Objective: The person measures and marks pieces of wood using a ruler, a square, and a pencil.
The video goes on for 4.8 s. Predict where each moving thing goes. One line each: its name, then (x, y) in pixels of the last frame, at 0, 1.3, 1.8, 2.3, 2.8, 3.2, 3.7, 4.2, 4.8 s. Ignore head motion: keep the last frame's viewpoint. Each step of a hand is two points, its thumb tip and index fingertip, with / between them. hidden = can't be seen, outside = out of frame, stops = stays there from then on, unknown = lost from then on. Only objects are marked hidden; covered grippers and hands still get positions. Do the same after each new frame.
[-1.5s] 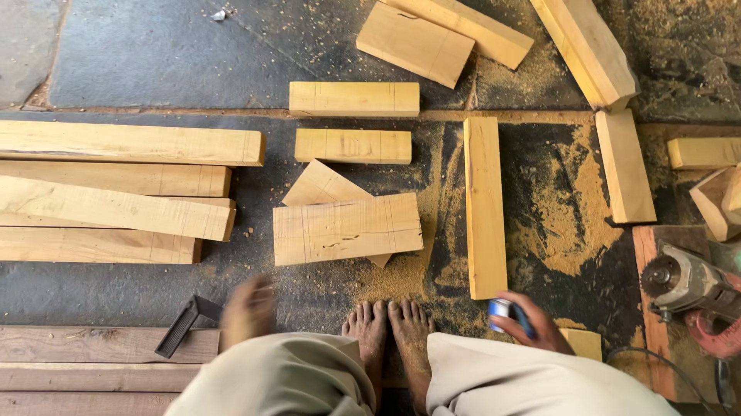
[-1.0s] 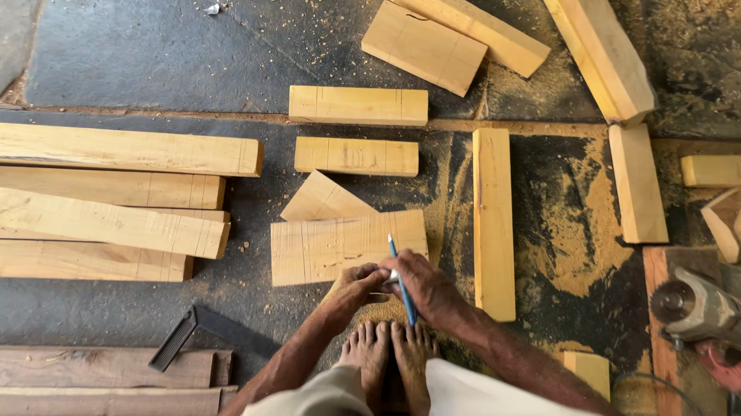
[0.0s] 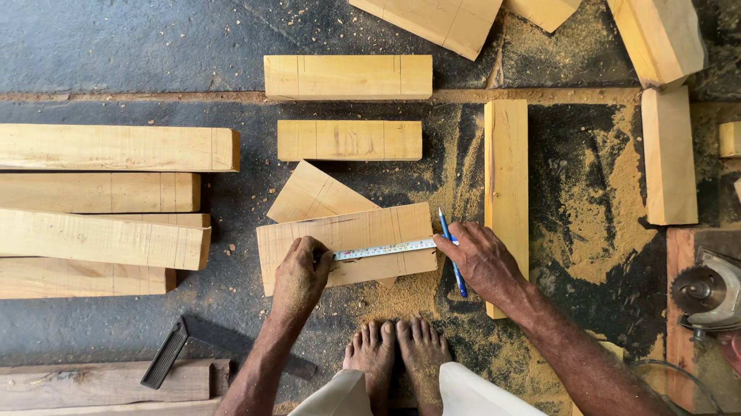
small tape measure: (387, 250) (387, 251) (381, 255) (346, 258) (342, 260) (333, 259) (330, 259) stops
blue pencil: (453, 253) (448, 253) (451, 255) (428, 254) (422, 257) (418, 257) stops
left hand: (329, 254)/(321, 254) (330, 257)/(324, 256) (311, 262)/(307, 262) (265, 269)/(268, 263) (261, 269)/(268, 262) (249, 268)/(262, 256) (245, 268)/(257, 257) stops
right hand: (458, 252)/(440, 238) (455, 250)/(438, 237) (459, 253)/(439, 238) (432, 249)/(417, 238) (426, 251)/(411, 241) (424, 256)/(407, 243) stops

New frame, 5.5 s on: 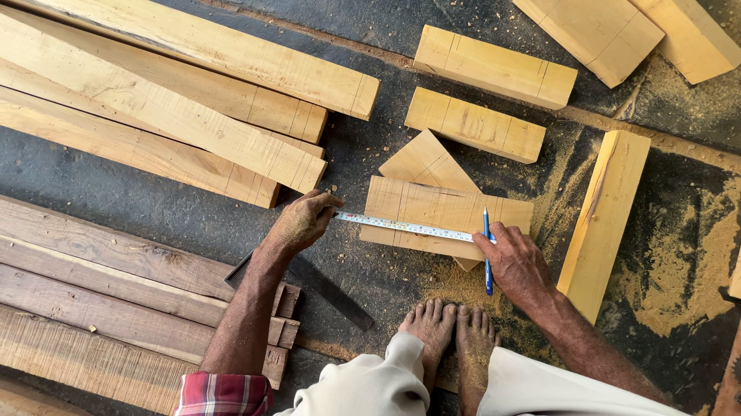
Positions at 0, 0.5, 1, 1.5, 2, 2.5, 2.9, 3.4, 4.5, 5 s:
small tape measure: (408, 228) (408, 228) (408, 227) (409, 228) (409, 235) (571, 371) outside hidden hidden hidden
blue pencil: (487, 252) (488, 253) (487, 252) (487, 252) (485, 258) (579, 385) outside (627, 383) (514, 286) (601, 308)
wide flat wooden board with pencil lines: (446, 222) (446, 222) (446, 222) (446, 222) (446, 222) (450, 228) (450, 215) (460, 240) (471, 218) (469, 212)
left hand: (332, 210)/(341, 206) (332, 211)/(340, 205) (333, 211)/(340, 206) (333, 210)/(339, 206) (333, 216)/(340, 210) (438, 269)/(458, 226) (436, 220)/(453, 205) (459, 242)/(455, 215) (443, 257)/(424, 236) (427, 229)/(420, 227)
right hand: (492, 256)/(480, 235) (492, 255)/(480, 234) (493, 255)/(480, 234) (493, 253)/(480, 235) (487, 258)/(478, 242) (565, 376)/(571, 358) (619, 406)/(637, 391) (609, 373)/(626, 354) (495, 291)/(518, 257) (570, 308)/(614, 284)

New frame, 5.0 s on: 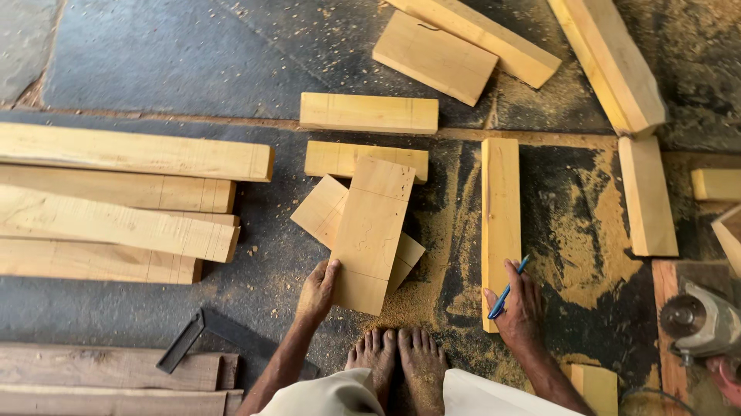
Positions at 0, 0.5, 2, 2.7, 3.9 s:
blue pencil: (508, 288) (497, 286) (497, 279) (513, 282) (449, 242)
long yellow wooden block: (501, 235) (501, 235) (501, 235) (524, 246) (513, 247)
left hand: (334, 261)/(335, 262) (323, 268)/(311, 243) (388, 287)/(379, 244) (277, 342)/(252, 320) (238, 376)/(198, 360)
right hand: (486, 297)/(510, 262) (476, 296)/(499, 261) (474, 285)/(499, 254) (491, 284)/(519, 253) (450, 249)/(437, 225)

